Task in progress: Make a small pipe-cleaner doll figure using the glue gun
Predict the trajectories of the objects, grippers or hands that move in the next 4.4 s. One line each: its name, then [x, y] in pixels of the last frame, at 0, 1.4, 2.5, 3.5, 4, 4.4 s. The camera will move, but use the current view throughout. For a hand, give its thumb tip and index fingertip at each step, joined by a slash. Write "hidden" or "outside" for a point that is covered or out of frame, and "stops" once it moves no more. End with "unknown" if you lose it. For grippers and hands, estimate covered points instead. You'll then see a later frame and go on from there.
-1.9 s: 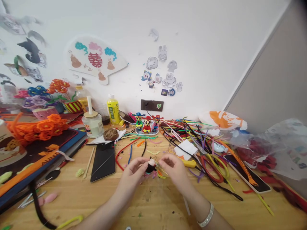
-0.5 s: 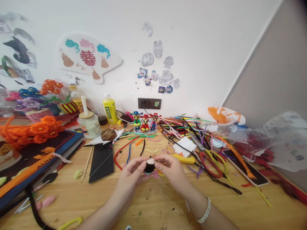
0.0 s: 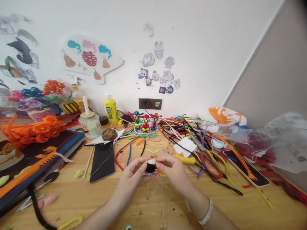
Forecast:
small black, cream and pink pipe-cleaner doll: [151, 167] [149, 170] [149, 166] [149, 167] [145, 165] [144, 163]
yellow hot glue gun: [180, 159] [180, 159] [180, 159] [180, 159] [174, 159] [179, 146]
left hand: [149, 163]/[151, 160] [149, 164]/[150, 162] [151, 166]/[150, 160] [149, 163]/[147, 160] [142, 157]/[146, 155] [141, 158]/[143, 155]
right hand: [156, 164]/[155, 162] [155, 168]/[154, 166] [156, 165]/[156, 166] [156, 166]/[155, 168] [185, 162]/[177, 155] [182, 151]/[179, 147]

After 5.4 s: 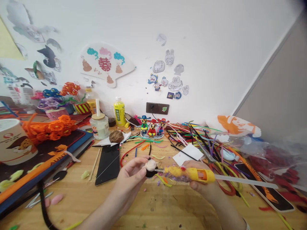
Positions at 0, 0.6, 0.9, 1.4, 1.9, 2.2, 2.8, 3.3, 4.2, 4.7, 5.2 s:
small black, cream and pink pipe-cleaner doll: [151, 169] [151, 168] [150, 168] [151, 167] [150, 167] [151, 167] [152, 167] [150, 167] [152, 168] [158, 174] [159, 172]
yellow hot glue gun: [189, 174] [188, 173] [188, 173] [188, 171] [189, 171] [188, 173] [188, 173] [189, 170] [173, 168] [181, 170] [181, 170]
left hand: [147, 169]/[146, 162] [147, 168]/[146, 162] [146, 167]/[146, 161] [146, 167]/[146, 161] [146, 166]/[146, 161] [147, 168]/[146, 162] [147, 168]/[146, 161] [146, 166]/[146, 161] [149, 165]/[147, 163] [156, 172]/[153, 170] [157, 171]/[158, 167]
right hand: [191, 183]/[182, 177] [188, 183]/[180, 177] [188, 181]/[181, 178] [187, 179]/[180, 175] [188, 179]/[183, 176] [187, 181]/[181, 178] [187, 181]/[181, 177] [185, 177]/[183, 178] [177, 165]/[174, 156] [162, 175]/[162, 171] [163, 172]/[164, 172]

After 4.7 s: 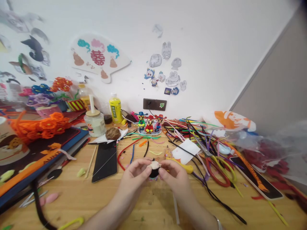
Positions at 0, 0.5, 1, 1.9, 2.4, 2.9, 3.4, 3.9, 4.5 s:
small black, cream and pink pipe-cleaner doll: [154, 169] [156, 168] [156, 168] [155, 168] [150, 162] [151, 164] [151, 167] [156, 174] [159, 168]
left hand: [152, 168]/[150, 166] [154, 167]/[155, 163] [154, 167]/[154, 164] [155, 167]/[155, 164] [152, 164]/[150, 156] [154, 167]/[153, 159] [156, 174]/[149, 162] [156, 170]/[158, 165] [151, 162]/[158, 174]
right hand: [159, 170]/[159, 167] [160, 168]/[161, 167] [161, 168]/[162, 169] [160, 167]/[160, 165] [168, 157]/[167, 168] [157, 167]/[156, 165] [161, 169]/[157, 162] [162, 162]/[157, 168] [161, 165]/[162, 161]

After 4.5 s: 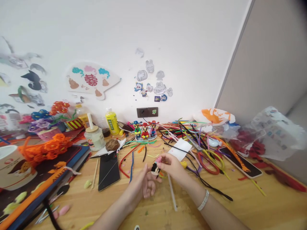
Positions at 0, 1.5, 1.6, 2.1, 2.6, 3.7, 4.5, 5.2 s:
small black, cream and pink pipe-cleaner doll: [156, 167] [156, 166] [155, 167] [159, 163] [156, 175] [149, 166] [149, 173] [151, 184]
left hand: [148, 164]/[156, 172] [154, 169]/[157, 178] [154, 170]/[154, 178] [134, 158]/[131, 158] [154, 168]/[157, 170] [146, 163]/[150, 160] [151, 167]/[150, 162] [155, 171]/[155, 176]
right hand: [157, 164]/[158, 161] [158, 160]/[160, 161] [157, 161]/[160, 162] [162, 156]/[164, 159] [155, 167]/[157, 168] [158, 163]/[159, 171] [157, 162]/[158, 165] [155, 170]/[156, 171]

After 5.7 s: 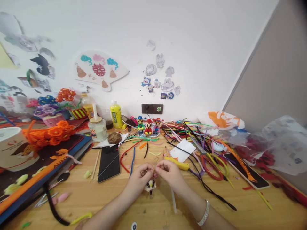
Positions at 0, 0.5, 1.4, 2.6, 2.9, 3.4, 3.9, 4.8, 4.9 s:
small black, cream and pink pipe-cleaner doll: [151, 183] [149, 186] [151, 188] [144, 180] [148, 175] [151, 166] [153, 165] [149, 158] [149, 158]
left hand: [155, 171]/[155, 176] [156, 168]/[154, 172] [160, 169]/[154, 177] [146, 159]/[146, 166] [144, 157]/[147, 162] [150, 160]/[152, 162] [152, 162]/[154, 164] [148, 159]/[148, 160] [148, 159]/[148, 161]
right hand: [155, 169]/[156, 170] [159, 164]/[155, 166] [155, 168]/[158, 171] [152, 174]/[151, 177] [154, 167]/[154, 173] [158, 164]/[158, 169] [161, 160]/[161, 169] [170, 153]/[169, 161] [166, 155]/[164, 160]

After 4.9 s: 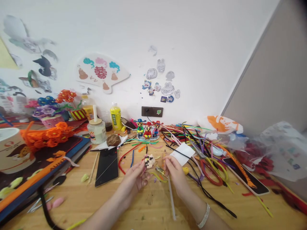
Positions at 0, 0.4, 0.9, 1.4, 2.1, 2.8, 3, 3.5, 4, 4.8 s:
small black, cream and pink pipe-cleaner doll: [149, 162] [152, 164] [141, 154] [152, 164] [149, 161] [153, 172] [154, 172] stops
left hand: [147, 163]/[148, 164] [151, 165]/[149, 169] [142, 158]/[140, 159] [151, 165]/[149, 167] [147, 161]/[144, 169] [153, 167]/[154, 165] [153, 167]/[154, 164] [154, 168]/[151, 164] [153, 169]/[152, 164] [153, 172]/[152, 168]
right hand: [165, 159]/[164, 164] [150, 177]/[152, 181] [163, 164]/[164, 167] [157, 170]/[157, 171] [166, 160]/[168, 173] [159, 171]/[160, 180] [161, 168]/[164, 179] [158, 168]/[157, 170] [160, 169]/[157, 166] [159, 171]/[160, 169]

